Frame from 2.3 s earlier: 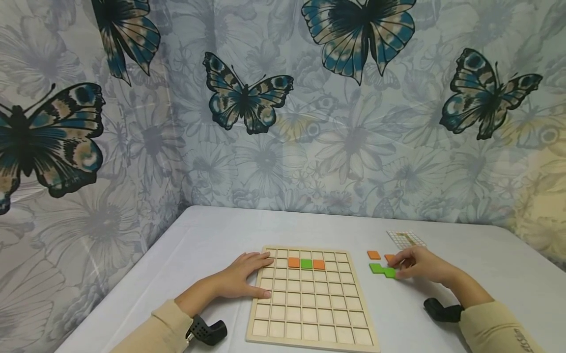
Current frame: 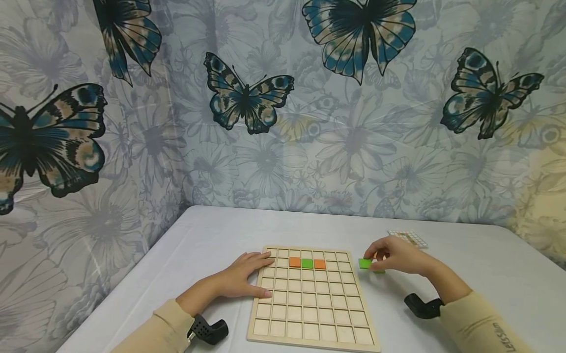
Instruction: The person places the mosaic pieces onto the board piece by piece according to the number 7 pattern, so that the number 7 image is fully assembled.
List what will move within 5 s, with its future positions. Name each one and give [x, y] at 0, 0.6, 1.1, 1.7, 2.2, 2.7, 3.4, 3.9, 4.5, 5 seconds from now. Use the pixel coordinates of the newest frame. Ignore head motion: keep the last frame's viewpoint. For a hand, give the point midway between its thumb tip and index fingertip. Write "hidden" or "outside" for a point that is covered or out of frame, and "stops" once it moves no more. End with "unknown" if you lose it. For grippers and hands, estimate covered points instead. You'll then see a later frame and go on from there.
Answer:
green square mosaic tile: [365, 264] [345, 266] [331, 267] [323, 270] [320, 273] stops
right hand: [375, 266] [354, 268] [339, 269] [332, 272] [329, 274] [329, 276] [332, 273] [352, 264] [377, 248] [391, 251]

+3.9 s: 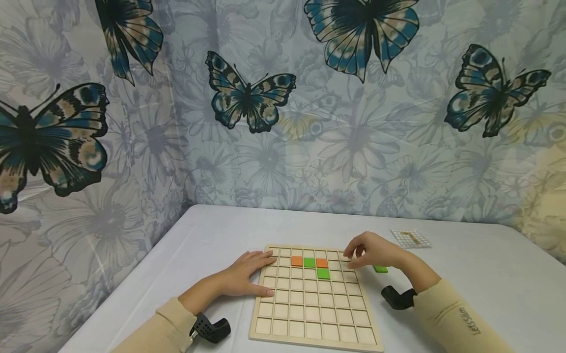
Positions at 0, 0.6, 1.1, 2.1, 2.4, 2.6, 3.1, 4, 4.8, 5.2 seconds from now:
orange square mosaic tile: [396, 258] [396, 258] [396, 258] [396, 258] [395, 258] [395, 258] [395, 257] [393, 255] [377, 251] [367, 252]
right hand: [354, 264] [380, 248] [393, 250] [404, 260] [404, 260] [404, 261] [404, 261] [403, 259] [384, 254] [376, 255]

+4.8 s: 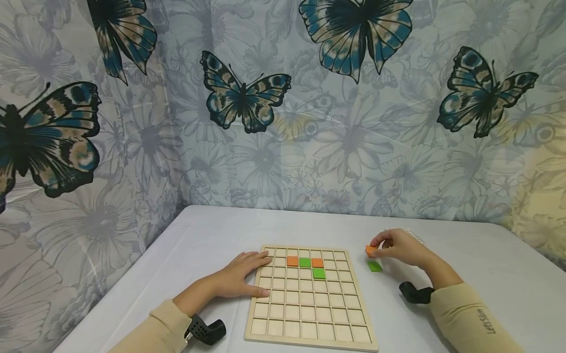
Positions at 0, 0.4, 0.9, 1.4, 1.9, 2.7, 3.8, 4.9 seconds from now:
orange square mosaic tile: [371, 250] [363, 251] [352, 253] [339, 258] [332, 263] [323, 272] [319, 285] [319, 285]
right hand: [378, 253] [370, 254] [359, 255] [347, 260] [339, 265] [330, 274] [327, 287] [326, 288]

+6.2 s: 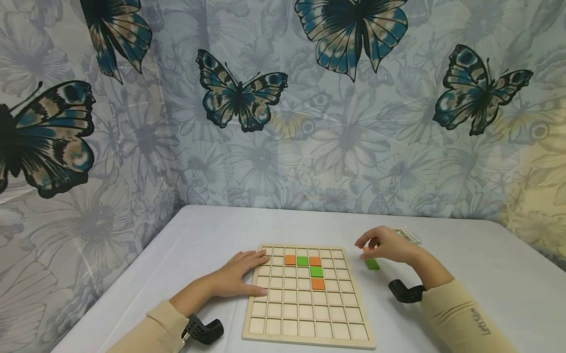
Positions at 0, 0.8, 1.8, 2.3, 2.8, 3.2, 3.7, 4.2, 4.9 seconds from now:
green square mosaic tile: [372, 265] [372, 265] [372, 264] [373, 265] [373, 266] [372, 266] [361, 260] [347, 266] [335, 276]
right hand: [366, 254] [382, 260] [383, 267] [383, 268] [383, 268] [382, 270] [371, 263] [357, 270] [345, 279]

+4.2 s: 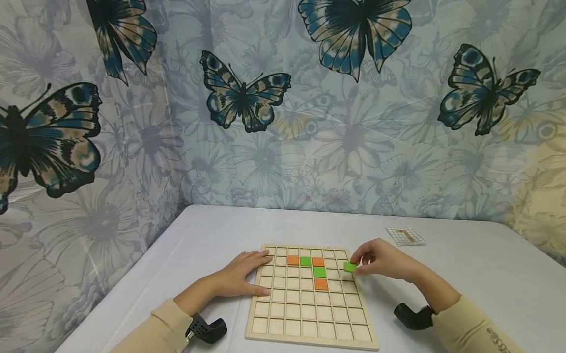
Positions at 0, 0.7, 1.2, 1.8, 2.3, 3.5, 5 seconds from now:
green square mosaic tile: [350, 267] [337, 276] [330, 285] [324, 294] stops
right hand: [360, 271] [348, 280] [339, 287] [334, 296] [331, 299] [347, 267] [374, 243]

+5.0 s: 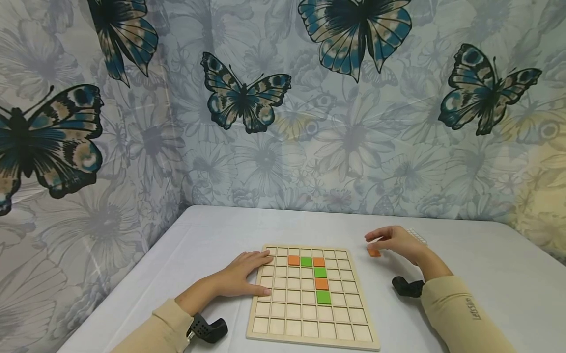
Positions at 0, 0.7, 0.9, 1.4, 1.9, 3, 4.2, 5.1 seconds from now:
orange square mosaic tile: [374, 252] [373, 252] [373, 252] [375, 254] [375, 254] [367, 249] [348, 259] [332, 274]
right hand: [375, 243] [381, 252] [381, 254] [382, 256] [383, 257] [375, 252] [356, 261] [340, 278]

